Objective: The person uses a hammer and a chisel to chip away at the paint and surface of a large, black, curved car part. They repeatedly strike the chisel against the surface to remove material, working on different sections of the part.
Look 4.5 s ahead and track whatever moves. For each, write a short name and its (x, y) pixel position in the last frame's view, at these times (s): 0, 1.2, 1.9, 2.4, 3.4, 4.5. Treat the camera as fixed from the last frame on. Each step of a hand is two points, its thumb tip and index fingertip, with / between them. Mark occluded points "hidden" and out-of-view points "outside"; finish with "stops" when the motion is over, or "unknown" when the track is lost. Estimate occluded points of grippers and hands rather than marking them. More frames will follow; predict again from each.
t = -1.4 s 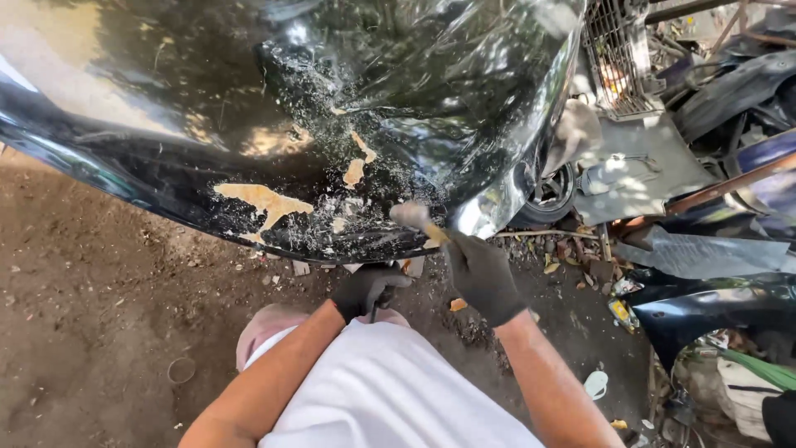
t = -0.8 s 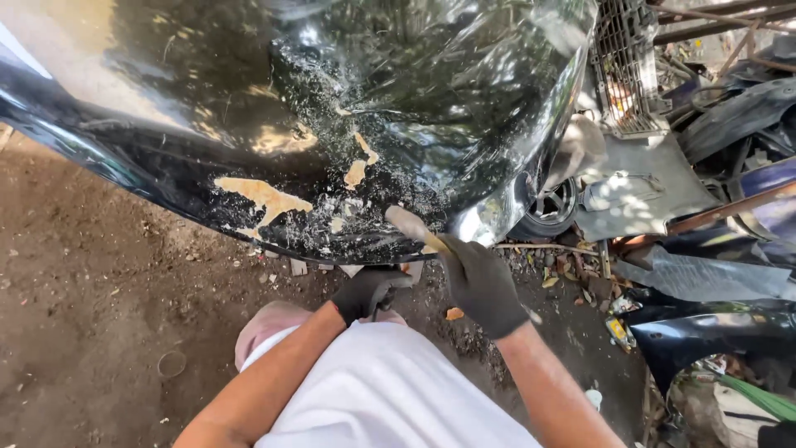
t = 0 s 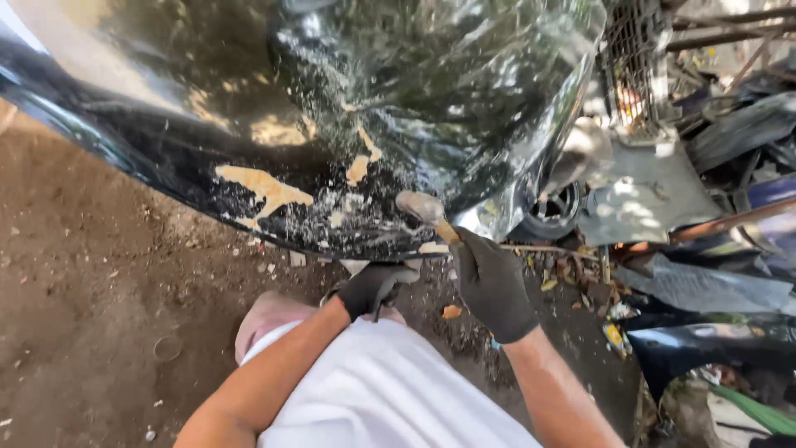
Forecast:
wooden-handled hammer: (439, 223) (439, 218) (437, 226) (438, 211) (424, 213) (407, 212)
dark metal chisel: (378, 305) (376, 308) (372, 321) (372, 313) stops
left hand: (413, 285)/(413, 285) (405, 286)/(407, 287) (402, 287)/(399, 294) (401, 285)/(405, 282) (400, 282)/(403, 285) (397, 282)/(396, 288)
right hand: (459, 251)/(454, 235) (456, 241)/(454, 223) (461, 237)/(451, 224) (454, 234)/(447, 225) (445, 239)/(443, 224) (434, 226)/(429, 213)

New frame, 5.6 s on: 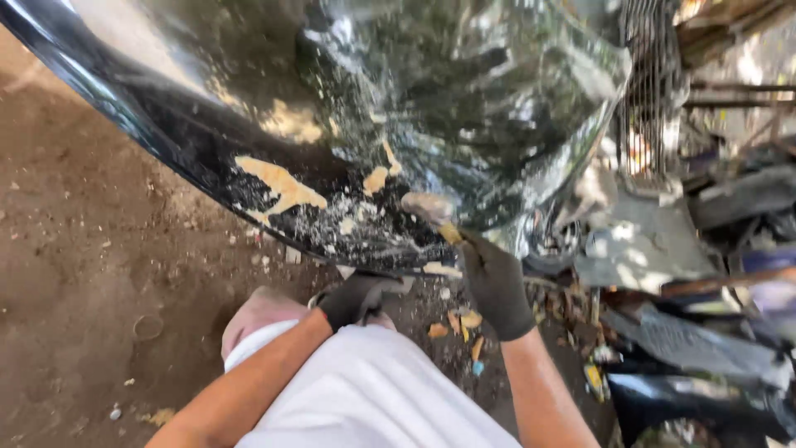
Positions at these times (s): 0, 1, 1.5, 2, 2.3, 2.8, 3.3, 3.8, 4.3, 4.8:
wooden-handled hammer: (444, 224) (441, 244) (443, 239) (437, 247) (445, 226) (427, 221) (418, 214) (410, 215) (430, 220) (425, 222)
dark metal chisel: (364, 314) hidden hidden hidden hidden hidden hidden hidden hidden (365, 286)
left hand: (402, 301)/(403, 283) (389, 302)/(397, 298) (384, 314)/(391, 308) (389, 305)/(389, 311) (389, 301)/(392, 303) (380, 288)/(371, 301) (374, 303)/(389, 291) (377, 313)/(380, 311) stops
right hand: (461, 251)/(460, 237) (457, 258)/(453, 229) (457, 257)/(452, 231) (459, 263)/(452, 241) (468, 242)/(465, 215) (449, 239)/(442, 215) (439, 234)/(430, 205) (434, 242)/(428, 224) (453, 237)/(446, 212) (445, 244)/(438, 215)

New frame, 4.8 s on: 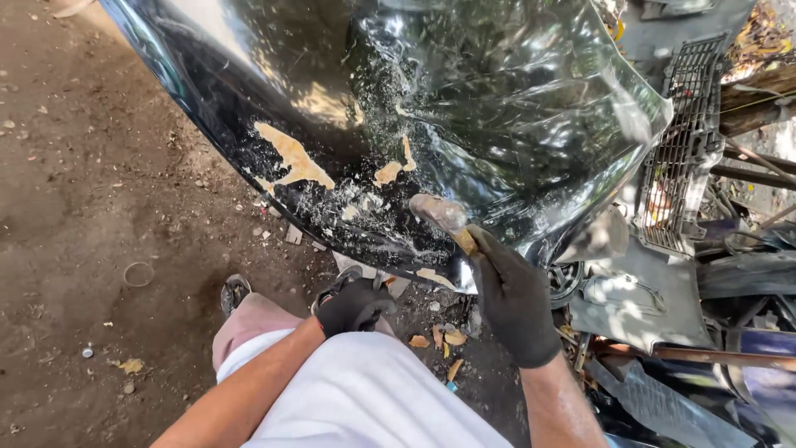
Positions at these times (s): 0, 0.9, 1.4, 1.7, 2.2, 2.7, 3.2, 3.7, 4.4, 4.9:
wooden-handled hammer: (458, 231) (455, 230) (457, 221) (460, 222) (452, 227) (443, 246) (422, 271) (425, 256) (457, 257) (479, 254)
dark metal chisel: (377, 284) (379, 282) (378, 276) (377, 274) (380, 286) (379, 281) (380, 278) (381, 275) (392, 278) (389, 273)
left hand: (381, 314)/(387, 312) (382, 317)/(385, 313) (388, 299)/(389, 300) (380, 309)/(386, 308) (383, 309)/(386, 309) (388, 309)/(387, 311) (392, 301)/(389, 307) (384, 311)/(384, 310) (393, 312)/(400, 311) (391, 308)/(400, 303)
right hand: (474, 257)/(472, 227) (474, 245)/(474, 219) (474, 248)/(474, 225) (477, 250)/(476, 230) (468, 253)/(463, 243) (466, 263)/(463, 238) (437, 294)/(438, 271) (438, 286)/(446, 265) (476, 282)/(479, 260) (494, 283)/(495, 257)

